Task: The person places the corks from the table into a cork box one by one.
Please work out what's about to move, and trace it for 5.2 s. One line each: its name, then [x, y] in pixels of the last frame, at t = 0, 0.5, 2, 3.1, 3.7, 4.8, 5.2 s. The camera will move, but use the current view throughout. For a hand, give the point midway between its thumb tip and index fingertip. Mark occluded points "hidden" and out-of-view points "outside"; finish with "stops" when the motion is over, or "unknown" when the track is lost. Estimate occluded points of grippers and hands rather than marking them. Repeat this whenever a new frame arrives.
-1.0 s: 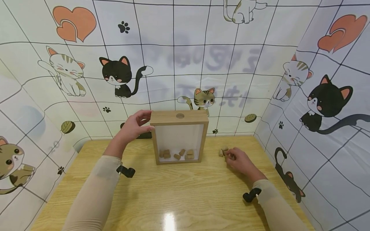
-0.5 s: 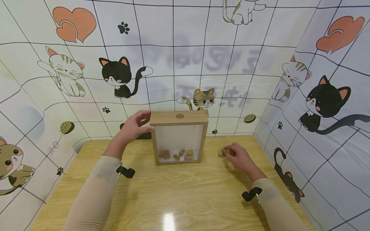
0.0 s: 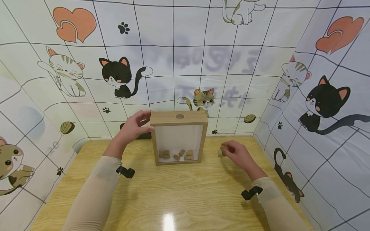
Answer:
brown cork: [224, 148] [222, 144] [208, 112] [187, 112] [181, 113] [177, 152] [177, 152]
right hand: [224, 148] [223, 144] [211, 113] [190, 111] [184, 112] [192, 113] [213, 117]

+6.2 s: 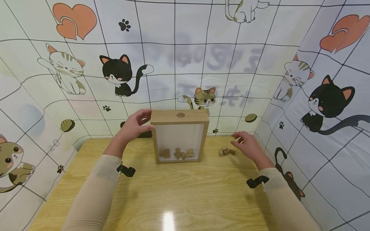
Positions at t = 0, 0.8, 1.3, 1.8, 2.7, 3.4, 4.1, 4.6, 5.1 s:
brown cork: [232, 151] [233, 151] [233, 151] [235, 151] [234, 137] [226, 121] [212, 112] [202, 111] [193, 111]
right hand: [234, 139] [233, 150] [233, 151] [235, 152] [234, 137] [228, 122] [215, 113] [206, 110] [196, 110]

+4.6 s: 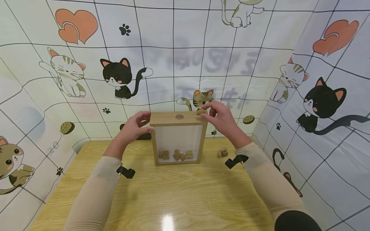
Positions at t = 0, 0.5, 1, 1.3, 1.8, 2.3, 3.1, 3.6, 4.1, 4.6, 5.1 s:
brown cork: [201, 112] [191, 112] [184, 112] [183, 113] [180, 115] hidden hidden hidden hidden hidden hidden
right hand: [204, 112] [194, 111] [187, 112] [185, 113] [183, 115] [183, 114] [211, 118] [219, 130] [223, 141] [223, 148] [221, 153]

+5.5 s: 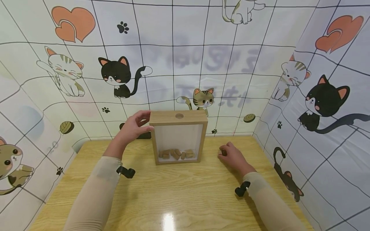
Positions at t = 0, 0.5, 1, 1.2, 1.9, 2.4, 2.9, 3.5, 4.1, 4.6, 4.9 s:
pale tan cork: [220, 152] [220, 151] [221, 146] [220, 145] [222, 131] [219, 118] [203, 112] [188, 114] [181, 114] hidden hidden
right hand: [221, 153] [221, 151] [223, 146] [223, 145] [225, 131] [224, 119] [208, 112] [194, 111] [186, 113] [186, 114] [191, 114]

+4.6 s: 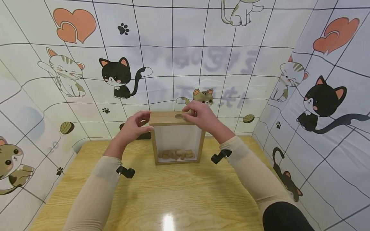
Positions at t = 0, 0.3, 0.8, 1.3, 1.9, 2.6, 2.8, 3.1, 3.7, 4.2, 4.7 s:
dark brown cork: [226, 155] [226, 155] [226, 155] [226, 155] [226, 155] [226, 154] [226, 154] [226, 154] [226, 146] [223, 136] [221, 124]
right hand: [186, 114] [190, 114] [207, 117] [218, 123] [226, 146] [227, 155] [227, 156] [227, 156] [227, 148] [225, 136] [222, 125]

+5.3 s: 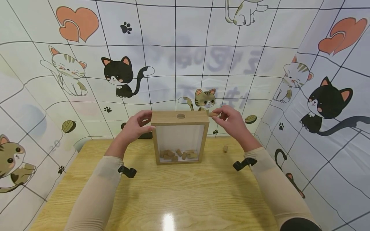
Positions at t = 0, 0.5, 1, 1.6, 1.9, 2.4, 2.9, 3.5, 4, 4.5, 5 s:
dark brown cork: [213, 115] [200, 113] [189, 112] [183, 115] [182, 115] hidden hidden hidden hidden hidden hidden
right hand: [215, 115] [203, 113] [193, 112] [187, 115] [186, 115] [189, 114] [212, 116] [225, 131] [226, 142] [226, 145] [226, 148]

